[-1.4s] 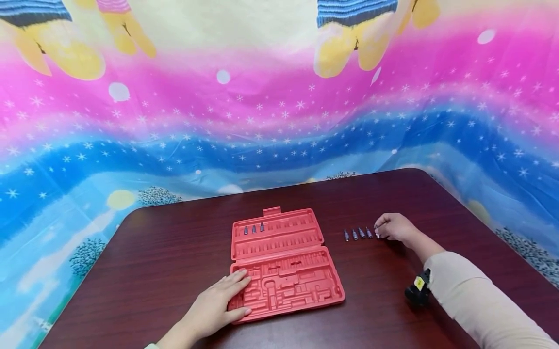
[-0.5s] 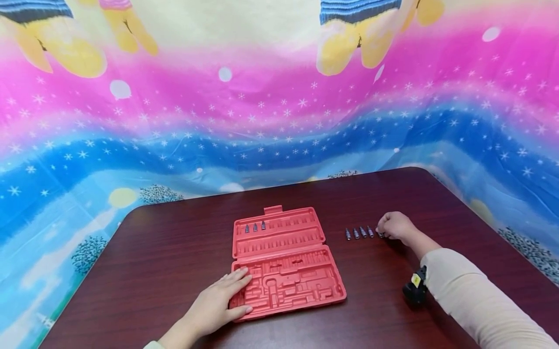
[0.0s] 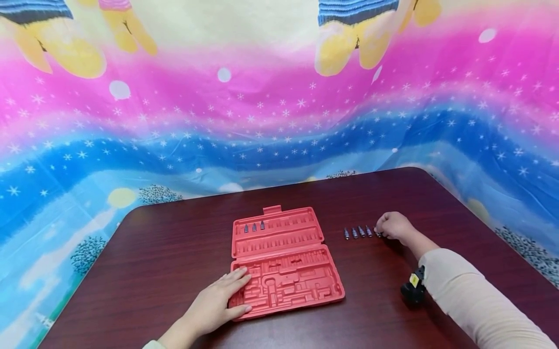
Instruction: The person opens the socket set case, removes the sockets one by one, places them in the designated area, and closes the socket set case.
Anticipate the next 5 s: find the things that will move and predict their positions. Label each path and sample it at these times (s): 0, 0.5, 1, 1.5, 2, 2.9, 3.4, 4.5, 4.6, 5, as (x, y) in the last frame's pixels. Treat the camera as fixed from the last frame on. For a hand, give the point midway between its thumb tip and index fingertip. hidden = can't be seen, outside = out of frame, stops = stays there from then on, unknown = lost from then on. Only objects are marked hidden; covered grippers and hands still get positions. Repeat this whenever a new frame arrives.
small metal bit socket: (262, 225) (262, 225) (262, 225) (262, 225) (262, 225) (262, 225) (261, 224) (265, 217) (267, 217) (279, 217)
right hand: (382, 230) (377, 221) (349, 218) (309, 221) (280, 221) (263, 222) (261, 219) (267, 212) (269, 211) (281, 213)

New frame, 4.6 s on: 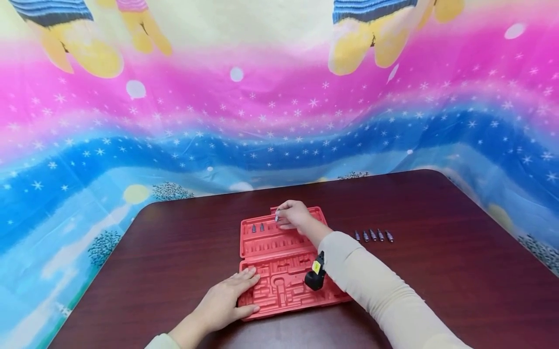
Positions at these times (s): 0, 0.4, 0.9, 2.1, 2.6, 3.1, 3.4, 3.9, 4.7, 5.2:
small metal bit socket: (277, 217) (289, 218) (311, 219) (384, 220) (398, 229) (399, 234) stops
right hand: (279, 211) (291, 214) (312, 214) (387, 216) (399, 226) (401, 232) (401, 232) (401, 233) (395, 224) (364, 222)

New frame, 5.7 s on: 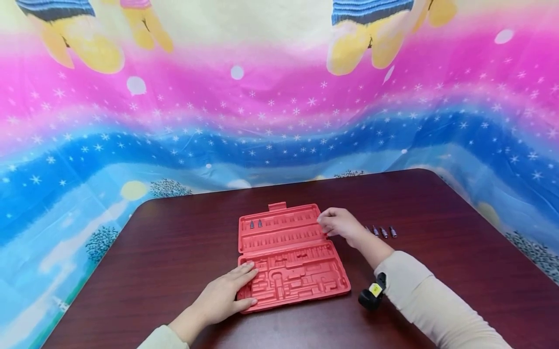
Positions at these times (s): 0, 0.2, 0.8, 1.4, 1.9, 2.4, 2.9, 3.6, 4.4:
small metal bit socket: (260, 223) (260, 223) (260, 223) (260, 223) (261, 223) (260, 222) (260, 222) (261, 218) (273, 216)
right hand: (321, 221) (308, 221) (279, 219) (262, 217) (258, 215) (258, 216) (260, 221) (262, 213) (275, 211)

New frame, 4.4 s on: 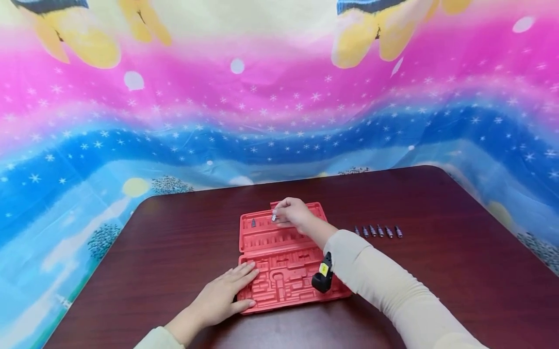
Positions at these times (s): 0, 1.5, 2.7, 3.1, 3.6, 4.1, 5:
small metal bit socket: (274, 216) (365, 215) (410, 228) stops
right hand: (277, 210) (365, 209) (412, 223) (411, 226) (410, 228) (411, 227) (368, 219)

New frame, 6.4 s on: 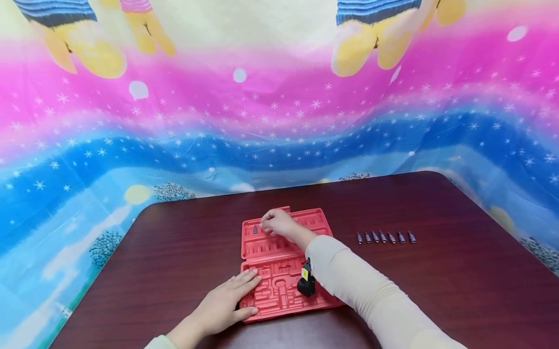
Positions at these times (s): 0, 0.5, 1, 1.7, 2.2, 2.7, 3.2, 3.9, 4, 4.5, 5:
small metal bit socket: (255, 229) (255, 229) (255, 229) (255, 229) (257, 224) (265, 220) (285, 219) (335, 219) (345, 221) (384, 222) (414, 224)
right hand: (263, 225) (255, 225) (254, 223) (255, 227) (257, 219) (266, 215) (287, 213) (337, 214) (347, 215) (386, 216) (418, 219)

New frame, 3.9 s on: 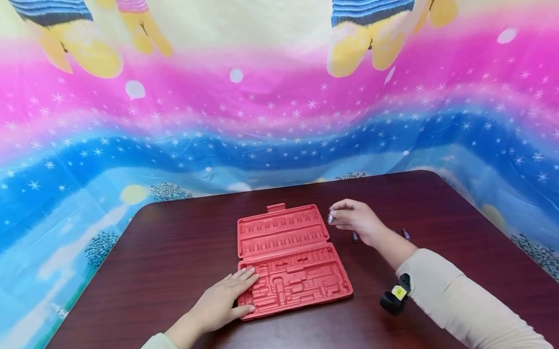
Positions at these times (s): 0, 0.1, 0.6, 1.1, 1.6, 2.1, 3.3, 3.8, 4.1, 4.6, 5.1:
small metal bit socket: (331, 217) (341, 219) (379, 220) (409, 222) (418, 232) (416, 233) stops
right hand: (333, 212) (343, 214) (381, 214) (412, 217) (419, 229) (418, 229) (417, 231) (417, 231) (415, 227) (379, 212) (330, 213)

